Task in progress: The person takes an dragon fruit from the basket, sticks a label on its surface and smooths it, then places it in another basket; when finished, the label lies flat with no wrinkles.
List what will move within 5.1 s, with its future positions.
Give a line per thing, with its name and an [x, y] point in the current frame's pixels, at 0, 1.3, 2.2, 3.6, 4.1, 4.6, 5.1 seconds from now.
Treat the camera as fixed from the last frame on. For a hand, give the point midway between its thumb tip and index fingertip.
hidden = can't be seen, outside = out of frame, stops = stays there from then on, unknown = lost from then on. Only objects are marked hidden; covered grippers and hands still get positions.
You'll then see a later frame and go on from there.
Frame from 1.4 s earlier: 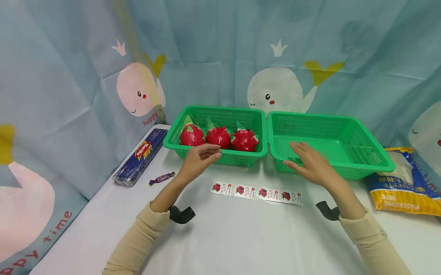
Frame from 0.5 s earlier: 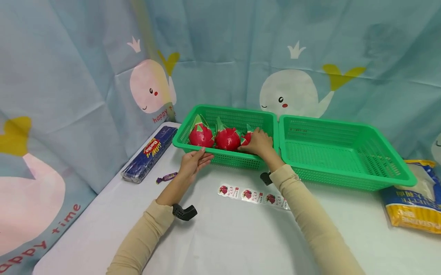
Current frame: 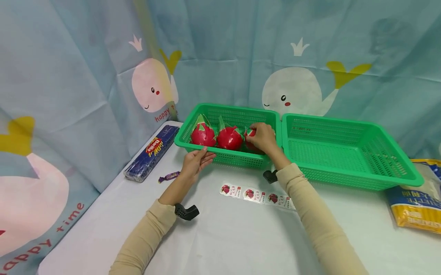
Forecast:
red dragon fruit: [255, 140] [266, 146] [261, 210] stops
white label backing strip: [265, 198] [265, 198] [265, 198] [267, 184] [272, 183] [281, 184] [281, 184]
dragon fruit sticker label: [231, 190] [231, 190] [231, 190] [239, 175] [241, 175] [251, 173] [254, 174]
dragon fruit sticker label: [254, 196] [254, 196] hidden [259, 183] [265, 183] [270, 181] hidden
left hand: [203, 149] [203, 148] [203, 148] [224, 166] [229, 166] [240, 164] [247, 168]
right hand: [245, 132] [258, 141] [255, 192] [290, 193] [295, 192] [278, 176] [249, 170]

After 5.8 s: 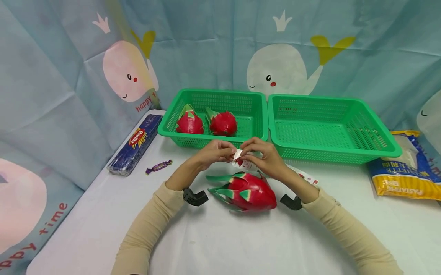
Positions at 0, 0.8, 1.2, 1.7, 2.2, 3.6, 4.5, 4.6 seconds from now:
dragon fruit sticker label: [240, 160] [261, 156] [261, 158] [265, 163] [268, 183] [262, 189] stops
left hand: [231, 153] [232, 151] [246, 154] [247, 161] [247, 185] [256, 186] [250, 188] [250, 190]
right hand: [238, 158] [254, 147] [259, 144] [272, 161] [269, 179] [263, 188] [265, 193] [266, 193]

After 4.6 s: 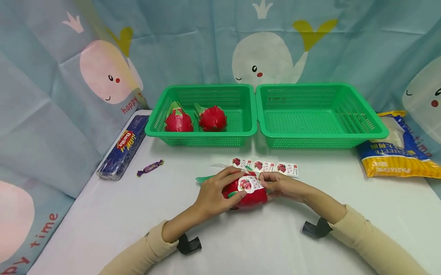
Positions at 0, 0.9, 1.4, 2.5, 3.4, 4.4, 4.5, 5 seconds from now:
red dragon fruit: [245, 191] [242, 202] [241, 201] [333, 116] [336, 122] stops
red dragon fruit: [212, 118] [212, 118] [212, 118] [212, 118] [212, 118] [215, 120] [217, 119] [226, 114]
dragon fruit sticker label: [250, 184] [254, 211] [250, 213] [336, 123] stops
left hand: [242, 185] [205, 147] [188, 135] [189, 137] [195, 132] [208, 119] [209, 119] [218, 114]
right hand: [258, 187] [230, 187] [226, 195] [338, 102] unknown

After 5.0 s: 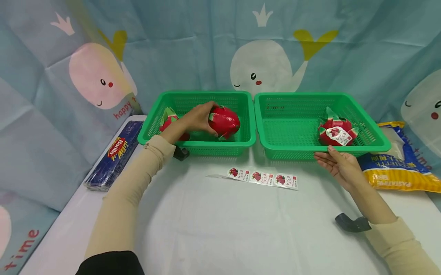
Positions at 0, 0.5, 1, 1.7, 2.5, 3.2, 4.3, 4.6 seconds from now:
red dragon fruit: [223, 121] [239, 173] [247, 204] stops
dragon fruit sticker label: [238, 173] [238, 173] [238, 173] [241, 172] [244, 173] [248, 169] [253, 171] [254, 172]
left hand: [215, 121] [230, 172] [239, 204] [204, 163] [213, 162] [218, 159] [228, 163] [229, 164]
right hand: [323, 152] [324, 150] [309, 156] [269, 175] [274, 175] [268, 175] [242, 167] [243, 169]

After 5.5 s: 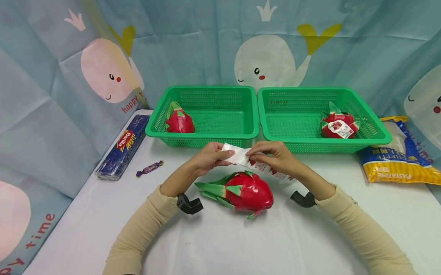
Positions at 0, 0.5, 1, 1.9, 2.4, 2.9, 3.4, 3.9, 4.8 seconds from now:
white label backing strip: [260, 164] [248, 162] [246, 166] stops
dragon fruit sticker label: [257, 163] [260, 156] [268, 154] [255, 151] [266, 181] [261, 187] [260, 189] [259, 189] [257, 194]
left hand: [230, 155] [210, 153] [206, 155] [239, 153] [246, 189] [245, 197] [243, 204] [250, 196] [242, 187]
right hand: [246, 160] [260, 147] [260, 137] [264, 150] [271, 172] [264, 179] [264, 178] [264, 185] [263, 181]

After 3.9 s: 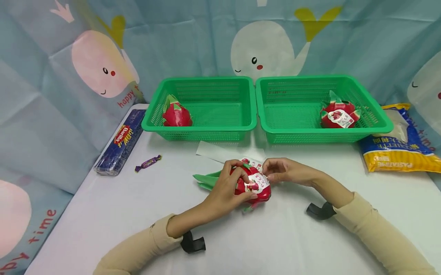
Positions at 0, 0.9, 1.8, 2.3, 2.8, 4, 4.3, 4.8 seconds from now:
red dragon fruit: [248, 186] [247, 189] [245, 188] [263, 155] [308, 102] [304, 118] stops
dragon fruit sticker label: [257, 183] [255, 188] [251, 189] [275, 158] [311, 111] [310, 120] stops
left hand: [248, 190] [239, 181] [175, 130] [175, 130] [175, 130] [179, 135] [162, 112] [168, 113]
right hand: [262, 178] [261, 174] [229, 179] [254, 142] [311, 84] [322, 102] [319, 138] [323, 137]

